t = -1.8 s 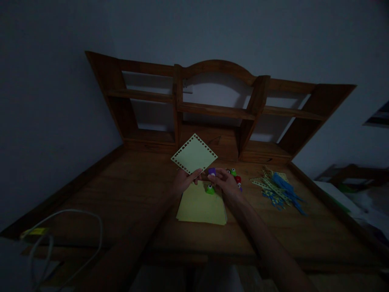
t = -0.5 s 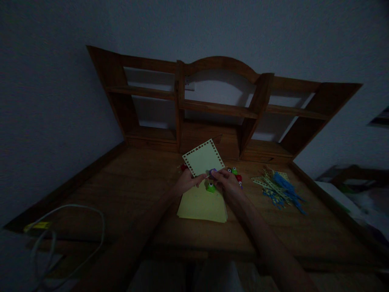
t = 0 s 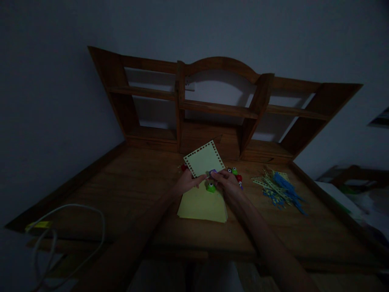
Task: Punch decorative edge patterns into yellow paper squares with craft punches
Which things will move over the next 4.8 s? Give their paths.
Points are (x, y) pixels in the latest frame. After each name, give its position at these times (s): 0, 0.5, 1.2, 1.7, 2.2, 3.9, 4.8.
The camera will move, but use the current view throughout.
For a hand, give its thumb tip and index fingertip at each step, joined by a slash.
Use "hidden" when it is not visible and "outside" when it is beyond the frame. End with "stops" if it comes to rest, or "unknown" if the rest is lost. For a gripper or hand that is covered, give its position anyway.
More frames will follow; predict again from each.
yellow paper square with punched edges: (204, 160) (204, 162) (198, 158) (198, 157) (197, 157) (191, 156) (193, 154)
purple craft punch: (212, 174) (212, 175) (211, 173) (220, 170) (224, 172) (235, 161) (232, 191)
left hand: (207, 177)/(203, 179) (208, 179)/(207, 173) (204, 170)/(202, 174) (203, 170)/(202, 174) (203, 169)/(202, 173) (198, 166)/(197, 171) (197, 167)/(205, 169)
right hand: (213, 174)/(213, 176) (213, 175)/(218, 180) (214, 172)/(210, 174) (226, 163)/(216, 173) (228, 164)/(219, 178) (238, 163)/(236, 157) (237, 189)/(235, 181)

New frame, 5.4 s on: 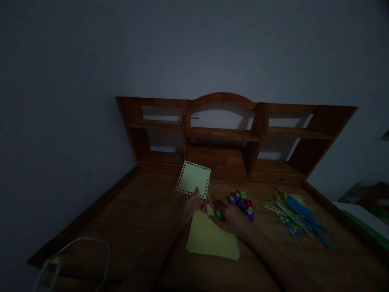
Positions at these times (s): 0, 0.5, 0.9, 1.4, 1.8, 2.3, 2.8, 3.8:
yellow paper square with punched edges: (193, 179) (194, 178) (198, 178) (202, 178) (205, 180) (206, 181) (207, 181) (210, 185)
green craft punch: (219, 214) (221, 201) (223, 198) stops
left hand: (199, 187)/(212, 188) (202, 189)/(211, 203) (207, 195)/(207, 208) (208, 192)/(210, 200) (210, 194)/(213, 201) (211, 196)/(213, 202) (212, 196)/(214, 203) (216, 203)/(215, 207)
right hand: (213, 216)/(211, 204) (219, 205)/(218, 200) (220, 201)/(219, 191) (219, 205)/(218, 194) (222, 202)/(222, 193) (220, 204)/(222, 194) (220, 204)/(223, 194) (223, 200)/(222, 198)

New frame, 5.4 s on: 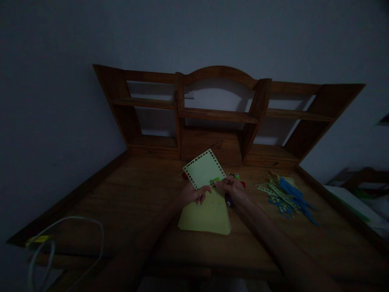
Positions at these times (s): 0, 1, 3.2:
left hand: (210, 187)/(209, 193) (206, 180)/(206, 186) unknown
right hand: (216, 183)/(219, 186) (214, 184)/(215, 183) (214, 185)/(214, 179)

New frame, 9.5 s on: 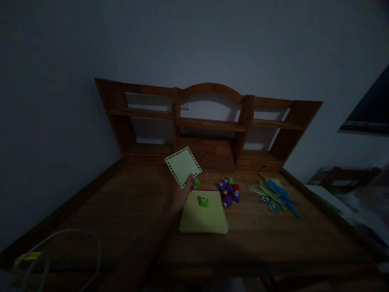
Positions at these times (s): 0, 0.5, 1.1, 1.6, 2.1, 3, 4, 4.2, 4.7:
yellow paper square with punched edges: (183, 166) (184, 167) (171, 164) (193, 168) (196, 170) hidden (213, 187) (166, 167) (167, 168)
left hand: (192, 176)/(193, 182) (192, 176)/(193, 180) (183, 169)/(188, 178) (197, 179)/(197, 188) (203, 185)/(199, 187) unknown

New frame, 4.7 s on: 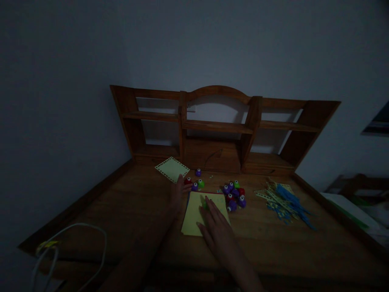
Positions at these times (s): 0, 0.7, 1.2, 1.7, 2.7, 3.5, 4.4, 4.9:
yellow paper square with punched edges: (172, 170) (176, 169) (176, 168) (182, 165) (183, 166) stops
purple craft punch: (235, 193) (235, 193) (235, 193) (235, 192) (234, 190) (234, 189) (238, 183) (239, 184)
left hand: (183, 175)/(188, 178) (186, 175)/(192, 180) (186, 175)/(190, 180) (189, 175)/(190, 181) (190, 176)/(190, 184) stops
right hand: (203, 225)/(200, 208) (210, 219)/(208, 203) (256, 185)/(253, 181) (237, 189)/(235, 186) (233, 192)/(232, 183) (234, 191)/(233, 184) (238, 185)/(237, 180) (237, 186)/(239, 181)

